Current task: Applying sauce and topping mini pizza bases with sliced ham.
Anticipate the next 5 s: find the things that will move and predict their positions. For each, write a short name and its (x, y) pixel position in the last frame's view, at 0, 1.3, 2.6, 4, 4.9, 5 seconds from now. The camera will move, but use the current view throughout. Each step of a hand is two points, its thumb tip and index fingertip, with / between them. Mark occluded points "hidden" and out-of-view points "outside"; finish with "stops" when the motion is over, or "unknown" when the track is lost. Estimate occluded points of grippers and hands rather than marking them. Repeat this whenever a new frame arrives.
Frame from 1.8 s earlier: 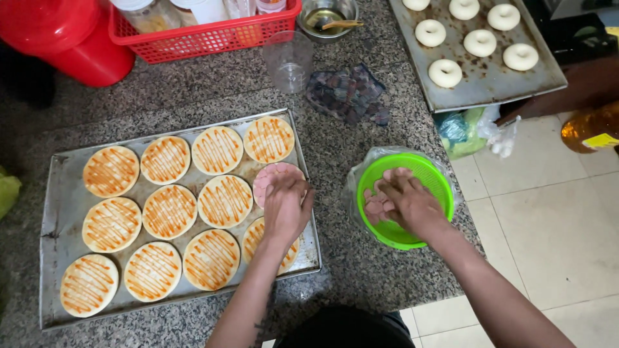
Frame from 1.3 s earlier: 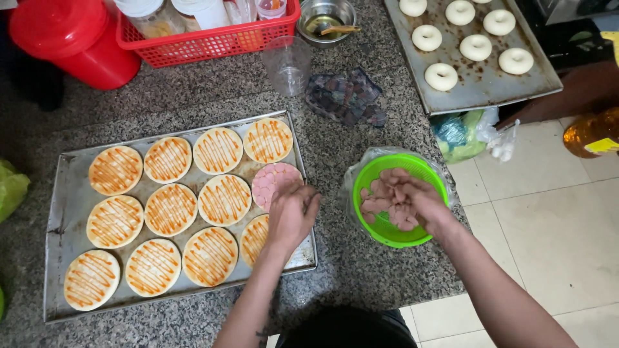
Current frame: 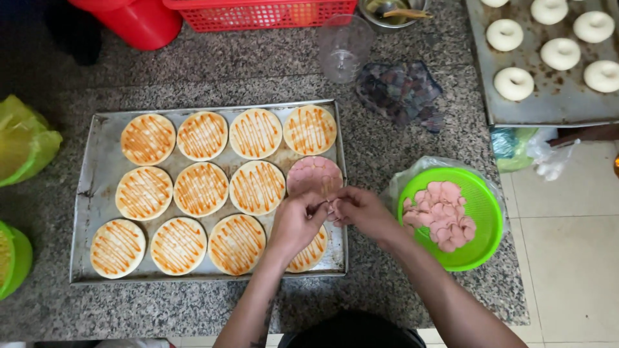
handful of pink ham slices: (336, 210) (338, 196) (338, 203) hidden hidden hidden
left hand: (328, 210)/(326, 207) (331, 187)/(338, 178) (328, 197)/(327, 200) (322, 192)/(325, 187) (316, 191)/(321, 182) (318, 190)/(320, 182)
right hand: (339, 204)/(331, 199) (342, 191)/(338, 193) (347, 208)/(340, 205) (345, 200)/(339, 188) stops

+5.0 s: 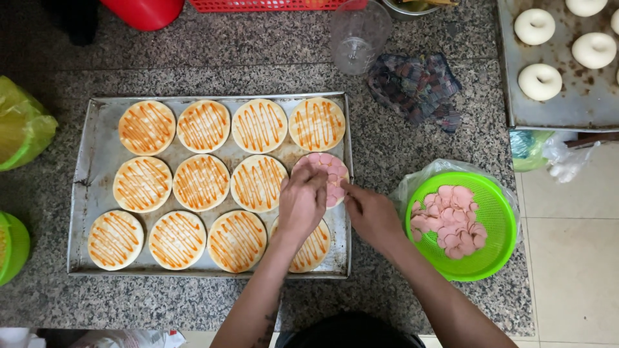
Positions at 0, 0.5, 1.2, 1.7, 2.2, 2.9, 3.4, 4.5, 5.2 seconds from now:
handful of pink ham slices: hidden hidden hidden hidden (352, 190) (364, 201) (355, 191) (360, 226) (368, 219)
left hand: (324, 185)/(328, 177) (330, 175)/(330, 170) (325, 167)/(324, 159) (329, 182)/(324, 180) (331, 179)/(327, 181) (322, 180)/(322, 180) (327, 182)/(325, 180) (359, 252)/(357, 243) (298, 230)/(299, 232)
right hand: (352, 197)/(344, 183) (351, 194)/(346, 187) (353, 193)/(348, 189) (348, 187)/(343, 182) (348, 188)/(340, 184) (357, 187)/(351, 183) (354, 190)/(348, 186) (361, 211)/(350, 199) (366, 218)/(360, 202)

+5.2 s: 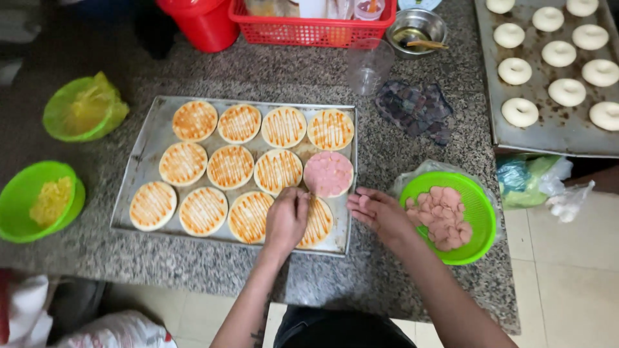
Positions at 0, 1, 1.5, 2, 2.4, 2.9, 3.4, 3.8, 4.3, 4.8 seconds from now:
handful of pink ham slices: (365, 202) (367, 193) (356, 183) (342, 179) (327, 182) (326, 194) (344, 198) (345, 197) (339, 197) (328, 198)
left hand: (304, 197)/(305, 201) (331, 165)/(338, 165) (332, 170)/(327, 170) (335, 181)/(338, 170) (321, 180)/(319, 175) (318, 193)/(317, 189) (299, 195)/(298, 200) (309, 195)/(304, 196) (312, 193)/(307, 194) (319, 199)/(317, 198)
right hand: (362, 199)/(358, 190) (366, 184)/(362, 181) (358, 181)/(357, 173) (350, 174)/(342, 171) (337, 182)/(333, 176) (332, 185)/(327, 185) (343, 193)/(342, 194) (344, 196)/(344, 198) (342, 193)/(338, 195) (336, 194)/(333, 198)

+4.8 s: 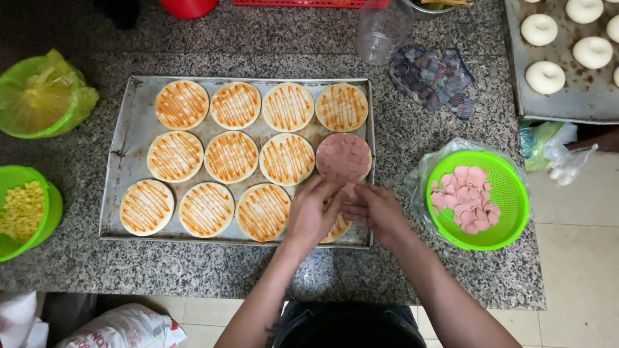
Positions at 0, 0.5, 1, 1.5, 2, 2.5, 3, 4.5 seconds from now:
left hand: (342, 196)/(340, 195) (327, 200)/(325, 201) (322, 199)/(316, 202) (336, 198)/(334, 192) (326, 194)/(325, 195) (324, 207)/(320, 208) (322, 205)/(316, 207) (321, 213)/(316, 217)

